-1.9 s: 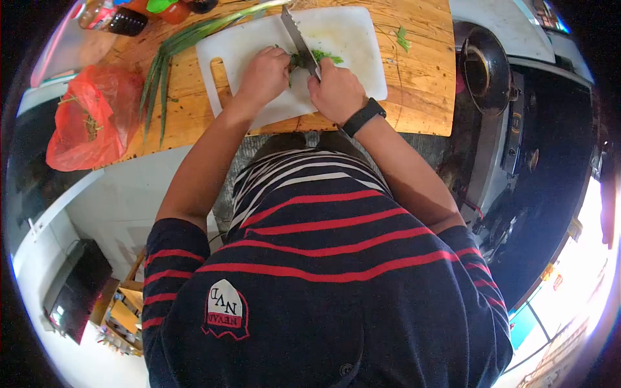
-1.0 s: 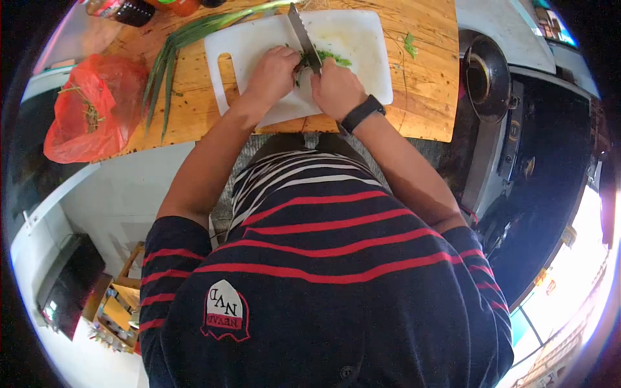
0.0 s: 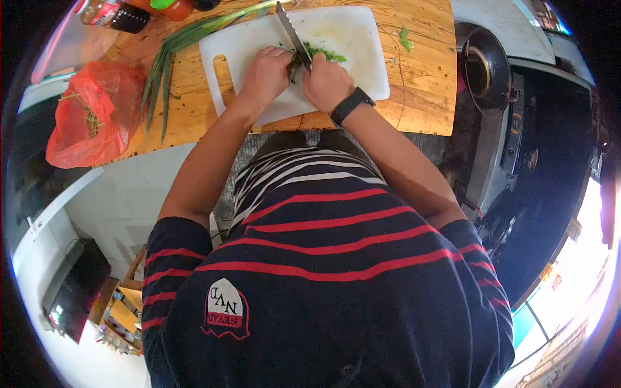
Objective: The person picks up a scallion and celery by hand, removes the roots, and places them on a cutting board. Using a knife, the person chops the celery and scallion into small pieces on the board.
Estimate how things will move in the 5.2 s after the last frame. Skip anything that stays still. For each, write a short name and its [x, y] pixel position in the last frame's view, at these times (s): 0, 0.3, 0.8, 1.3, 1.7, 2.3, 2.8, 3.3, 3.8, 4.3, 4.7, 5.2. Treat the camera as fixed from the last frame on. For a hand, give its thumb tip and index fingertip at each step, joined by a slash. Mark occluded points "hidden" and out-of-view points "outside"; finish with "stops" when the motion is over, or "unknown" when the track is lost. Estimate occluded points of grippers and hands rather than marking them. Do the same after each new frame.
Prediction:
right hand: [308, 71]/[319, 68] [305, 70]/[318, 67] [305, 71]/[317, 69] [304, 70]/[314, 67] [310, 70]/[323, 66] [314, 82]/[327, 79] [308, 79]/[320, 78] [304, 75]/[318, 73] [308, 71]/[320, 67] [308, 79]/[321, 77] [308, 84]/[317, 81] [311, 79]/[322, 76]

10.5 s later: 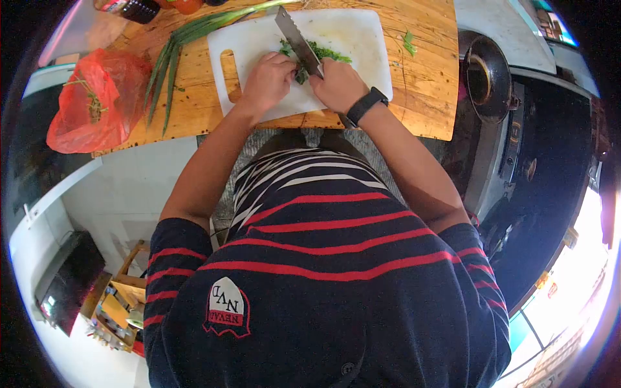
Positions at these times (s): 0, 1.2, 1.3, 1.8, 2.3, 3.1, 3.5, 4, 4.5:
right hand: [313, 75]/[325, 72] [305, 75]/[317, 73] [305, 76]/[316, 73] [310, 75]/[324, 70] [307, 80]/[319, 78] [305, 79]/[317, 78] [306, 71]/[319, 69] [308, 85]/[321, 84] [305, 76]/[317, 74]

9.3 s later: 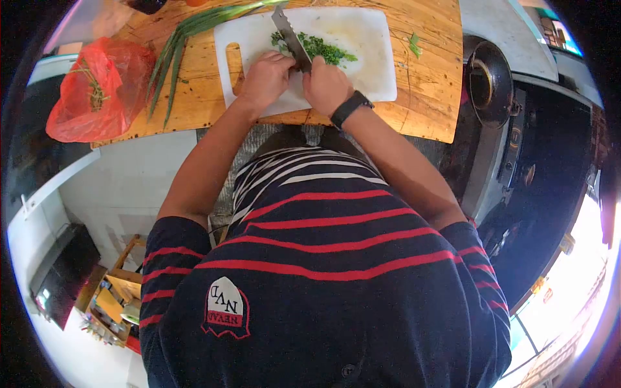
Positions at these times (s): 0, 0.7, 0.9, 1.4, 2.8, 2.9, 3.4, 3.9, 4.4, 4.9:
steel cleaver with a notched spine: [296, 47] [294, 46] [295, 45] [294, 51] [312, 53] [317, 54] [328, 52] [310, 51] [300, 44] [295, 44]
left hand: [286, 66]/[292, 61] [286, 67]/[292, 61] [286, 67]/[290, 61] [287, 63]/[288, 61] [286, 67]/[287, 63] [286, 66]/[286, 63] [269, 38]/[273, 31] [285, 63]/[289, 55] [287, 66]/[289, 60] [284, 65]/[286, 60]
right hand: [306, 72]/[316, 69] [310, 70]/[318, 69] [309, 67]/[318, 65] [308, 79]/[316, 76] [314, 74]/[323, 76] [320, 75]/[327, 79] [333, 76]/[343, 77] [319, 76]/[329, 73] [314, 72]/[322, 70] [304, 67]/[315, 66]

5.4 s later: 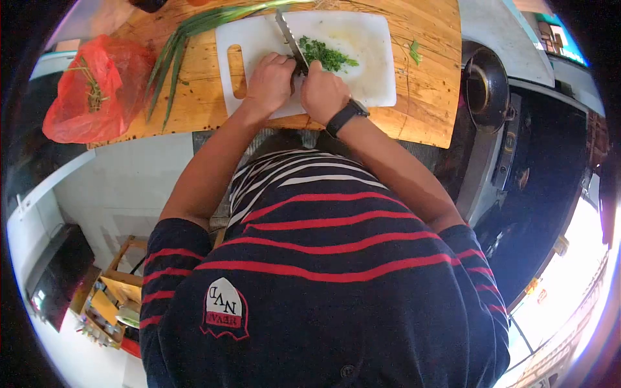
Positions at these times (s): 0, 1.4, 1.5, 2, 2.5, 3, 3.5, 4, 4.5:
steel cleaver with a notched spine: [296, 51] [293, 49] [293, 52] [291, 51] [290, 49] [287, 48] [290, 49] [301, 51] [333, 63]
left hand: [288, 74]/[289, 68] [283, 76]/[285, 70] [282, 72]/[284, 67] [282, 73]/[285, 64] [280, 71]/[280, 67] [281, 74]/[281, 67] [272, 68]/[274, 64] [274, 71]/[277, 62] [293, 90]/[317, 55]
right hand: [309, 77]/[317, 76] [306, 75]/[314, 73] [307, 78]/[314, 75] [302, 76]/[311, 73] [301, 74]/[310, 71] [296, 73]/[306, 70] [303, 75]/[311, 69] [307, 71]/[316, 64] [336, 81]/[334, 84]

